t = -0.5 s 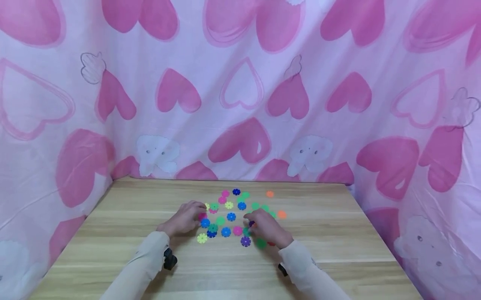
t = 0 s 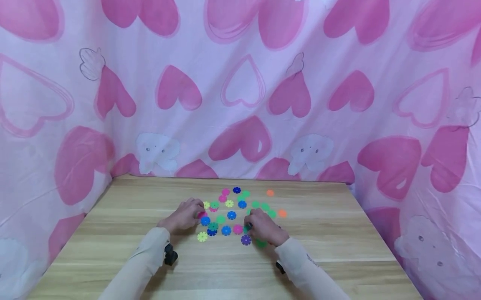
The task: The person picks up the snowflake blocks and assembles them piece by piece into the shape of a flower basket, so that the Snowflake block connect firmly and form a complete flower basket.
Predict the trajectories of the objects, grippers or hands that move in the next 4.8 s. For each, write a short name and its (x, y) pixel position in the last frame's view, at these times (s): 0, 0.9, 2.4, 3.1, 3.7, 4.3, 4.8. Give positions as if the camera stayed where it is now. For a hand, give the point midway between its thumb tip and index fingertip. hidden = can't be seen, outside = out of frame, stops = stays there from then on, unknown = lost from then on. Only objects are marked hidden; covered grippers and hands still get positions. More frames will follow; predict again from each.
pink snowflake block: (202, 215) (201, 214) (223, 209) stops
dark green snowflake block: (247, 229) (247, 229) (232, 208) stops
left hand: (202, 220) (203, 219) (224, 209) (224, 207) (225, 206) (227, 211) (225, 208)
right hand: (247, 233) (248, 232) (234, 212) (234, 215) (232, 215) (234, 219) (267, 212)

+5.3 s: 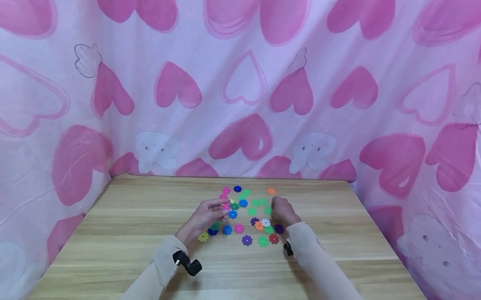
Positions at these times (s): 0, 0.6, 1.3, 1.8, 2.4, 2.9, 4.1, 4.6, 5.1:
dark green snowflake block: (234, 207) (235, 206) (235, 202) (232, 202) (233, 200) (232, 200) (231, 204) (226, 201) (224, 200)
light green snowflake block: (269, 211) (266, 208) (242, 196) (233, 201) (233, 204) (231, 205) (233, 207) (230, 203) (228, 202)
right hand: (275, 215) (268, 212) (244, 205) (234, 207) (235, 216) (233, 216) (238, 217) (249, 215) (269, 231)

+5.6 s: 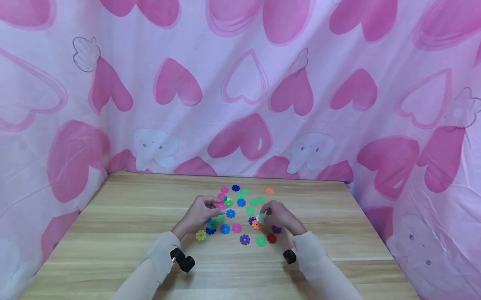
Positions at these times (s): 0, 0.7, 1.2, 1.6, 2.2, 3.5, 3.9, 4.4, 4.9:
light green snowflake block: (261, 217) (235, 201) (235, 202) (236, 205) (234, 207) (234, 204) (230, 201) stops
light green snowflake block: (261, 240) (261, 240) (261, 240) (261, 240) (261, 240) (261, 240) (261, 240) (259, 239) (247, 215)
right hand: (261, 221) (237, 208) (237, 213) (236, 218) (234, 219) (239, 214) (247, 217) (259, 242) (248, 220)

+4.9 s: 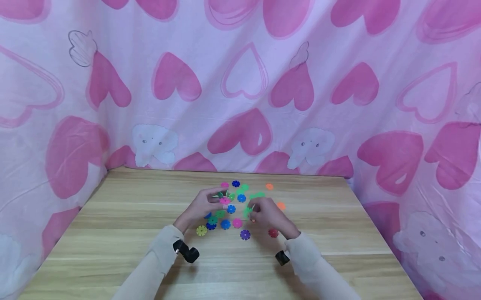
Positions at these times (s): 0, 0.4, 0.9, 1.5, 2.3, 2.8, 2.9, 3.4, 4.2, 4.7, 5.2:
light green snowflake block: (247, 212) (236, 199) (235, 199) (236, 201) (232, 199) (234, 199) (233, 202) (231, 201) (229, 198) stops
light green snowflake block: (260, 195) (260, 195) (260, 195) (260, 195) (260, 195) (260, 195) (260, 195) (260, 195) (261, 194) (258, 190) (235, 197)
right hand: (248, 216) (238, 204) (238, 206) (236, 209) (232, 209) (236, 207) (235, 208) (234, 204) (260, 197) (257, 193) (237, 203)

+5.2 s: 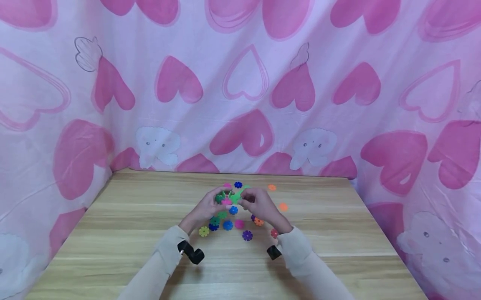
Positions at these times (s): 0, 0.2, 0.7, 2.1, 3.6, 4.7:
right hand: (239, 204) (237, 205) (239, 210) (235, 212) (240, 196) (250, 211)

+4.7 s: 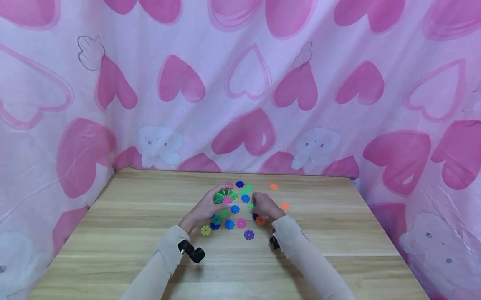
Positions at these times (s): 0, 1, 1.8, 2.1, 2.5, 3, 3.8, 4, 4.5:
light green snowflake block: (252, 207) (236, 197) (234, 195) (234, 196) (234, 197) (231, 195) (235, 198) (233, 197) (232, 192)
right hand: (251, 211) (238, 207) (235, 204) (234, 208) (233, 209) (231, 209) (238, 209) (238, 208) (242, 192)

